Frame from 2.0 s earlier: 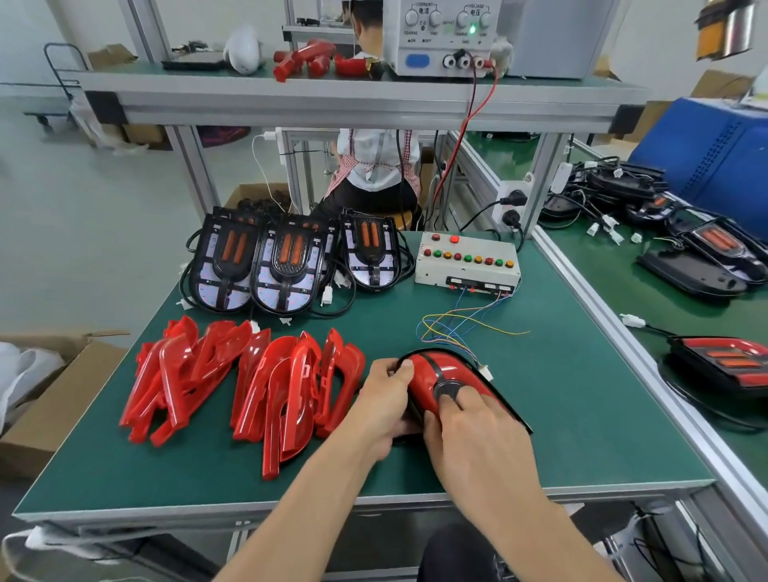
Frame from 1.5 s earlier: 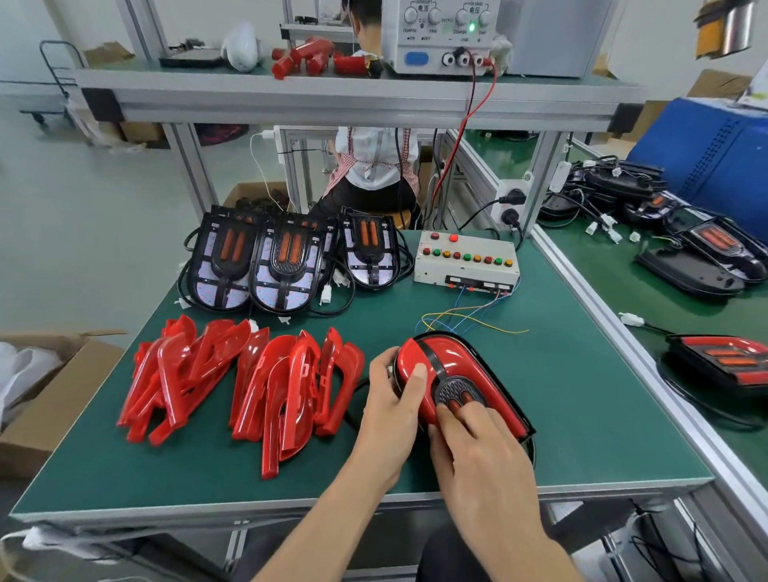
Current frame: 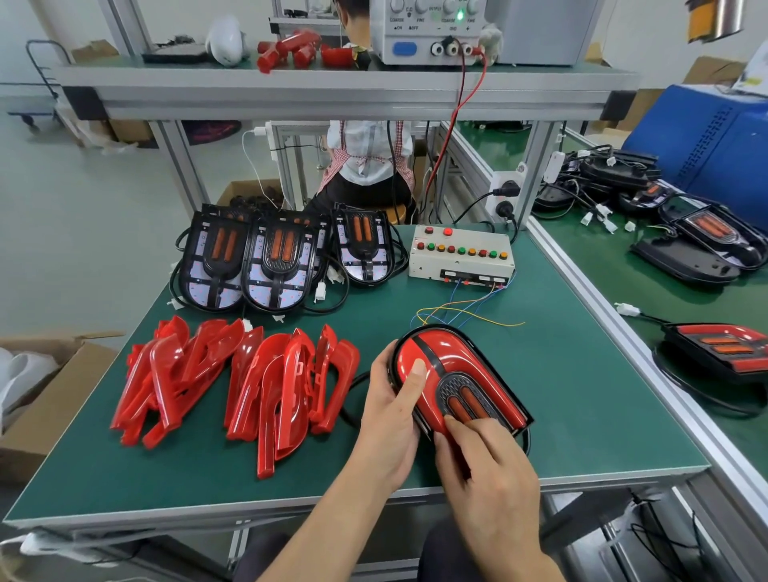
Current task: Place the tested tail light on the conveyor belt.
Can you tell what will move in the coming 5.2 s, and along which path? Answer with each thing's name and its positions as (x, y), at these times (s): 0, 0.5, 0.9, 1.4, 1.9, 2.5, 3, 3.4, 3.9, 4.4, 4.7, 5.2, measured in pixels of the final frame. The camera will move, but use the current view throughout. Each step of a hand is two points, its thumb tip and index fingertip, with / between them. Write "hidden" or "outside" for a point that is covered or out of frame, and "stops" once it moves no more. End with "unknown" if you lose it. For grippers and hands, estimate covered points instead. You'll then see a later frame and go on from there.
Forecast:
red and black tail light with cable: (460, 390) (458, 391) (451, 390) (445, 370) (449, 368) (451, 377) (447, 375) (442, 372) (444, 389) (452, 395) (457, 398) (459, 394)
left hand: (425, 362)/(412, 342) (422, 365)/(411, 346) (407, 351)/(407, 345) (393, 335)/(403, 331) (402, 334)/(407, 326) (428, 372)/(428, 361) (422, 373)/(420, 358) (421, 367)/(421, 356) (428, 382)/(423, 361) (435, 388)/(434, 359) (438, 391)/(436, 363) (430, 381)/(433, 361)
right hand: (445, 433)/(449, 419) (445, 432)/(449, 422) (481, 453)/(480, 454) (455, 418)/(440, 416) (456, 419)/(443, 419) (453, 417)/(431, 422) (447, 417)/(426, 419) (443, 418)/(421, 419) (450, 317)/(452, 309) (424, 328)/(424, 330) (426, 334)/(423, 334) (432, 332)/(430, 328)

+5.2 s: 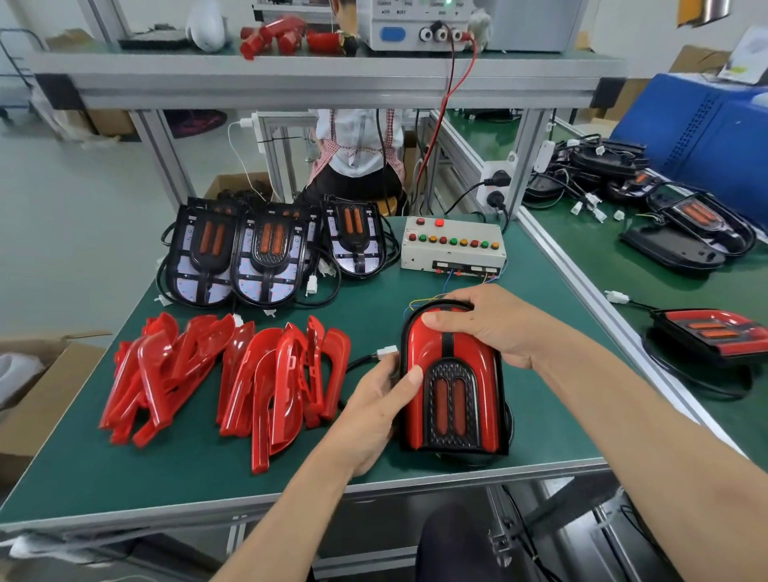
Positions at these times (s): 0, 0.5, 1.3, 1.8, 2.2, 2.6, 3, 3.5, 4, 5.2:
red and black tail light with cable: (454, 384) (458, 381) (525, 394) (520, 395) (524, 388) (518, 403) stops
white test plug with coloured wires: hidden hidden (473, 356) (473, 356) (473, 356) (467, 355) (440, 317) (419, 303) (405, 303) (408, 309)
left hand: (424, 372)/(426, 352) (435, 392)/(435, 356) (412, 385)/(406, 373) (370, 350)/(374, 340) (394, 333)/(386, 337) (380, 328)/(384, 328) (410, 313)/(397, 320) (398, 312)/(385, 332) (391, 308)/(401, 332) (391, 306)/(403, 338)
right hand: (425, 323)/(423, 319) (442, 313)/(438, 311) (536, 345)/(530, 364) (542, 344)/(561, 385) (516, 330)/(517, 334) (455, 353)/(468, 352) (429, 304)/(442, 320) (415, 296)/(420, 305) (404, 296)/(407, 302) (408, 306)/(412, 313)

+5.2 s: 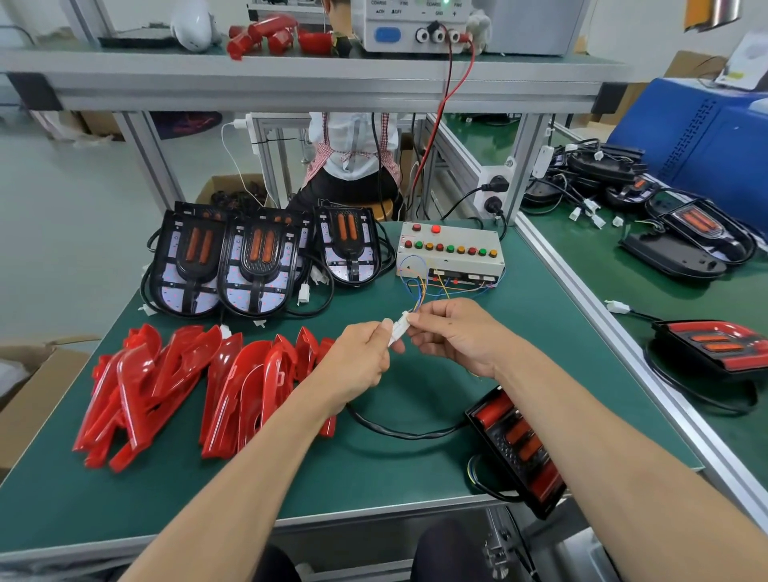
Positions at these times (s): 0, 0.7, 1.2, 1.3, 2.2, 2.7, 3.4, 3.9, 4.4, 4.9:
red and black tail light with cable: (516, 446) (516, 446) (516, 446) (516, 446) (516, 446) (516, 446) (548, 378) (544, 362) (545, 372) (542, 368)
white test plug with coloured wires: (403, 322) (403, 323) (402, 321) (402, 322) (403, 328) (397, 349) stops
left hand: (385, 319)/(397, 352) (388, 317)/(398, 350) (386, 313)/(398, 347) (386, 313)/(398, 346) (388, 320)/(398, 350) (371, 328)/(366, 343) (397, 255)/(410, 240) (393, 261)/(406, 250) (396, 262)/(410, 247) (396, 257)/(411, 244)
right hand: (403, 319)/(407, 326) (402, 317)/(404, 323) (405, 322)/(407, 326) (406, 323)/(407, 326) (434, 307)/(428, 317) (593, 455)/(592, 477) (534, 497)/(536, 478) (552, 450)/(552, 421) (548, 438)/(548, 414) (550, 444)/(547, 415)

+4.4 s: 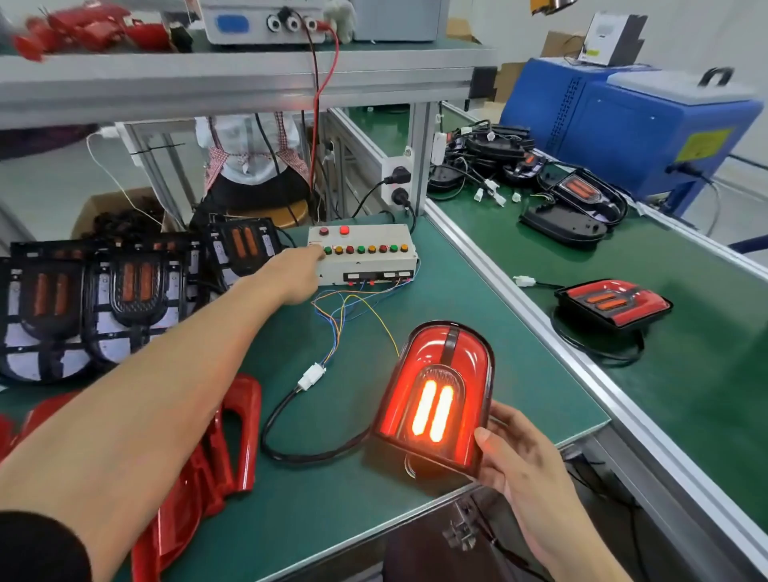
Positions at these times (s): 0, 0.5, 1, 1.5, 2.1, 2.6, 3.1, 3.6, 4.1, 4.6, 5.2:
left hand: (303, 274)/(318, 255) (303, 269)/(317, 251) (314, 269)/(335, 246) (309, 269)/(339, 245) (310, 267)/(340, 246) (370, 260)/(395, 240) (371, 262)/(395, 241) (371, 265)/(394, 243) (371, 267)/(395, 243) (345, 217)/(347, 226) (322, 360)/(317, 365)

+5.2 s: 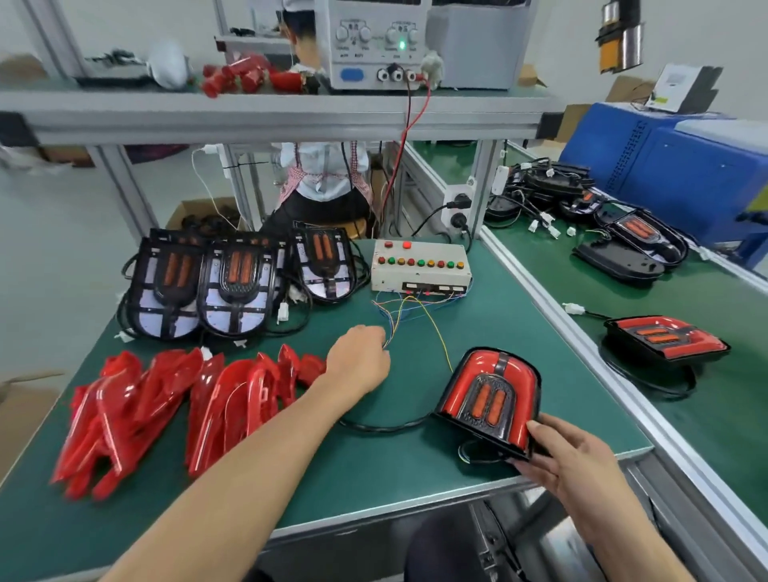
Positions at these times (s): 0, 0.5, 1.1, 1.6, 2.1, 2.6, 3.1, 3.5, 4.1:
red and black tail light with cable: (491, 400) (508, 397) (508, 397) (508, 397) (508, 397) (497, 402) (507, 394) (523, 391) (610, 416)
white test plug with coloured wires: (382, 350) (387, 357) (402, 354) (405, 347) (395, 345) (410, 382) (408, 374) stops
left hand: (382, 351)/(377, 355) (400, 349)/(394, 356) (415, 338)/(410, 354) (403, 342)/(411, 356) (392, 338)/(403, 353) (430, 387)/(421, 391) (491, 376)/(460, 364) (487, 375)/(491, 363) (574, 383)/(581, 376)
right hand: (526, 428)/(522, 421) (557, 405)/(565, 402) (386, 359)/(394, 377) (393, 351)/(396, 383) (382, 368)/(400, 401) (472, 308)/(478, 327) (559, 379)/(581, 420) (564, 414)/(542, 429) (663, 423)/(612, 418)

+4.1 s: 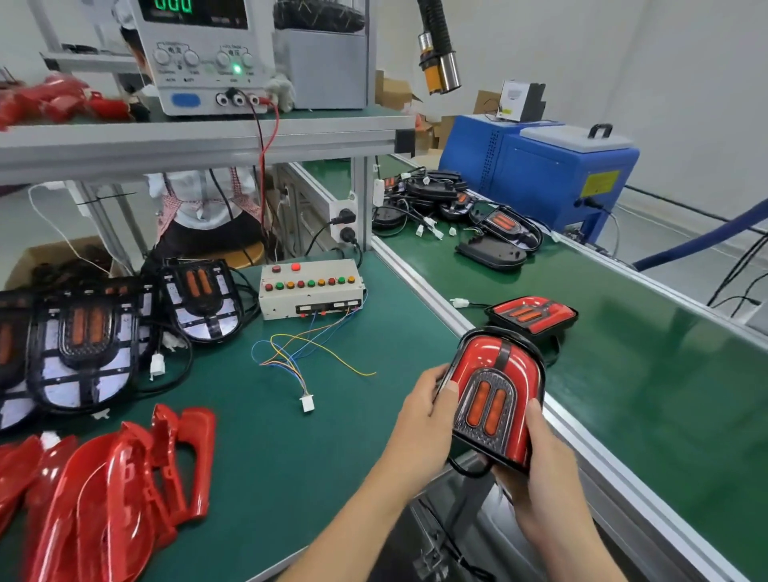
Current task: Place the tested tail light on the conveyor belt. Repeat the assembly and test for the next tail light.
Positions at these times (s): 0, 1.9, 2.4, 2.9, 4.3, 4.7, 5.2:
black tail light housing without red cover: (84, 348) (84, 348) (84, 348) (84, 348) (119, 311) (107, 321) (144, 323)
left hand: (453, 378)/(460, 369) (135, 555)/(159, 536) outside/(11, 505) (28, 392)/(25, 396) (3, 346)/(20, 347) outside (26, 333)/(49, 323)
right hand: (527, 396)/(490, 401) (440, 391)/(440, 373) (215, 473)/(212, 496) (220, 471)/(210, 479) (200, 313)/(206, 312) (190, 309)/(189, 303) (214, 327)/(197, 320)

